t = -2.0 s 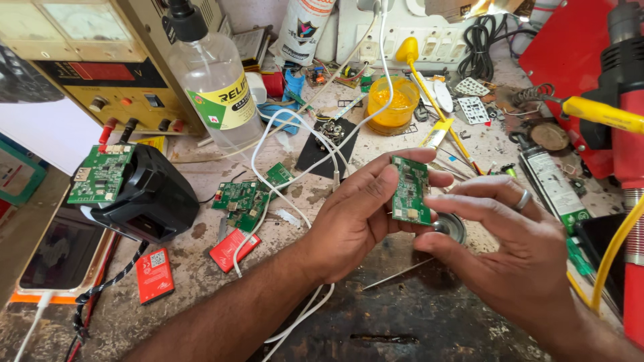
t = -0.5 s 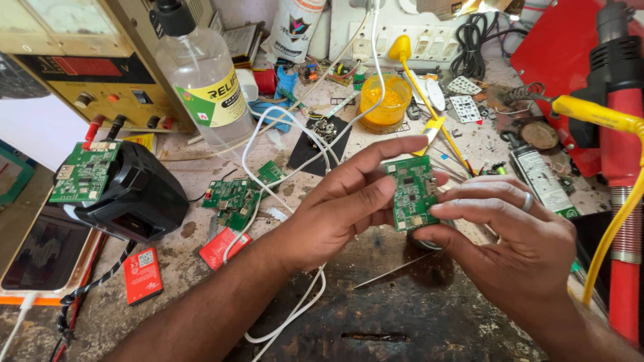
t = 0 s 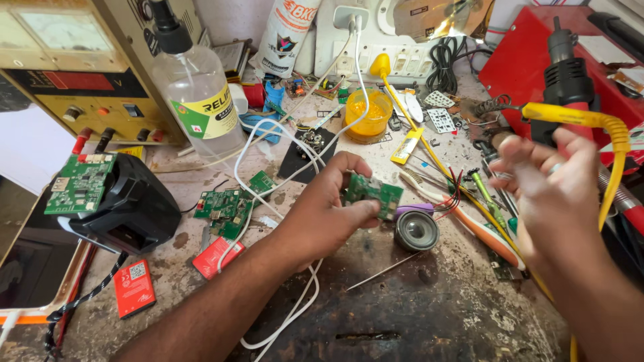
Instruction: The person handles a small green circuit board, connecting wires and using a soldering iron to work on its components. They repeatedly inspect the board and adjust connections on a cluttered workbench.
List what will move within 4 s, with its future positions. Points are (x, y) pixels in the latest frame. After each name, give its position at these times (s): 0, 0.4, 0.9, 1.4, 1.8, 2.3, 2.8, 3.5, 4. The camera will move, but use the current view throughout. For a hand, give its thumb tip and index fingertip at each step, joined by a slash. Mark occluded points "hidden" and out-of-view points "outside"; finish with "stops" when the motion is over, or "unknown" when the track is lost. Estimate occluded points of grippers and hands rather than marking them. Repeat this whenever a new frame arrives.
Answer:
small green circuit board with micro-USB port: (374, 196) (377, 223) (373, 248) stops
green circuit board with two USB sockets: (215, 205) (215, 205) (248, 206) (292, 208) (338, 209) (406, 258) (466, 247) (426, 247) (411, 256)
yellow-handled soldering iron: (533, 111) (535, 96) (545, 102) (555, 108) (589, 144) (597, 313) (577, 256) (522, 270) (625, 323)
left hand: (376, 206)/(368, 178) (370, 235)/(379, 210) (241, 187)/(252, 177) (251, 202)/(222, 171) (323, 223)/(343, 171) (404, 298)/(389, 205) (443, 261)/(436, 233) (410, 252)/(413, 249) (390, 256)/(404, 247)
right hand: (509, 142)/(548, 124) (544, 102)/(557, 89) unknown

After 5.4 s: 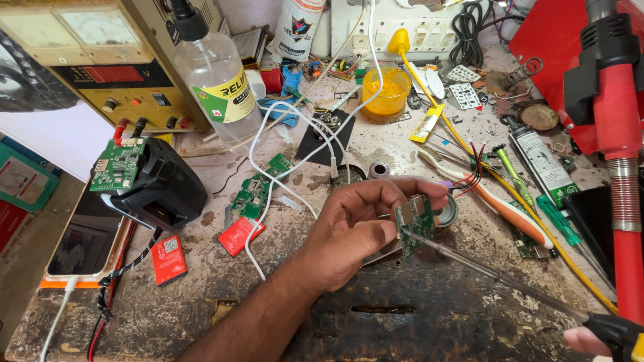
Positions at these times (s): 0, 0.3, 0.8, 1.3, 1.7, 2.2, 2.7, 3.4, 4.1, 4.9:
green circuit board with two USB sockets: (416, 223) (415, 221) (346, 161) (319, 147) (325, 148) (344, 167) (369, 184) (369, 185) (379, 189) (376, 193)
yellow-handled soldering iron: (622, 337) (620, 324) (617, 205) (443, 176) (426, 187) (530, 189) (580, 254) (568, 252) (577, 244) (564, 253)
left hand: (392, 229)/(398, 227) (392, 227)/(398, 225) (330, 176)/(341, 166) (302, 159)/(310, 153) (310, 165)/(318, 155) (322, 179)/(339, 169) (347, 198)/(356, 185) (353, 195)/(359, 189) (358, 202)/(367, 187) (355, 208)/(367, 193)
right hand: (608, 293)/(612, 290) (612, 287)/(608, 283) (633, 215)/(618, 216) (455, 156)/(466, 165) (437, 174)/(450, 179) (552, 195)/(552, 199) (608, 268)/(587, 263) (626, 276)/(594, 264) (642, 258)/(597, 256) (622, 272)/(584, 266)

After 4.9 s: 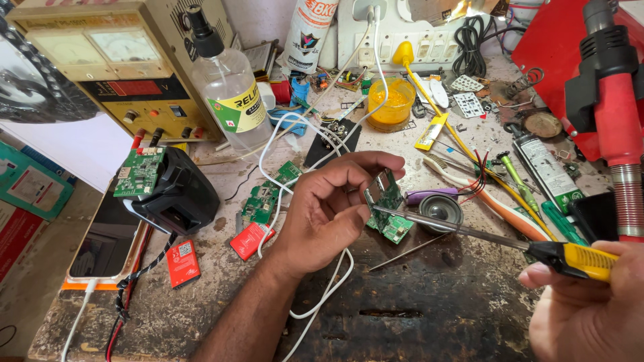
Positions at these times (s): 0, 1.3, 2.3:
yellow-handled soldering iron: (570, 257) (578, 268) (589, 275)
right hand: (629, 277)/(591, 270) (635, 279)/(592, 278) (636, 290)/(595, 285)

